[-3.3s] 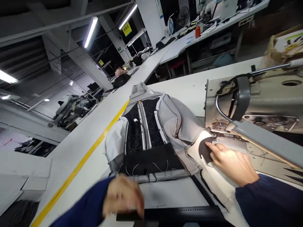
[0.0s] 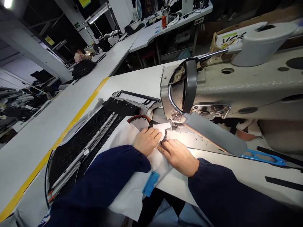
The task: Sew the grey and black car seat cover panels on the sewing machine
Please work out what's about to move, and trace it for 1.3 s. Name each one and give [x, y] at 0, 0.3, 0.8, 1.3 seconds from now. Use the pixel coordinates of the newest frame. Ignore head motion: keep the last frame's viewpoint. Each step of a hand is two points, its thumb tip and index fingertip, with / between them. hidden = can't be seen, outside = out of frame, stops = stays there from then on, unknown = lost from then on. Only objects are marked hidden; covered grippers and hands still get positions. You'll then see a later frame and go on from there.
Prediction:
grey and black car seat cover: [107, 150] [107, 150] [109, 147] [113, 146]
left hand: [156, 138]/[161, 134] [155, 139]/[162, 135] [166, 136]/[169, 132] [172, 134]/[173, 131]
right hand: [163, 150]/[161, 149] [163, 148]/[161, 149] [171, 144]/[168, 142] [177, 143]/[172, 141]

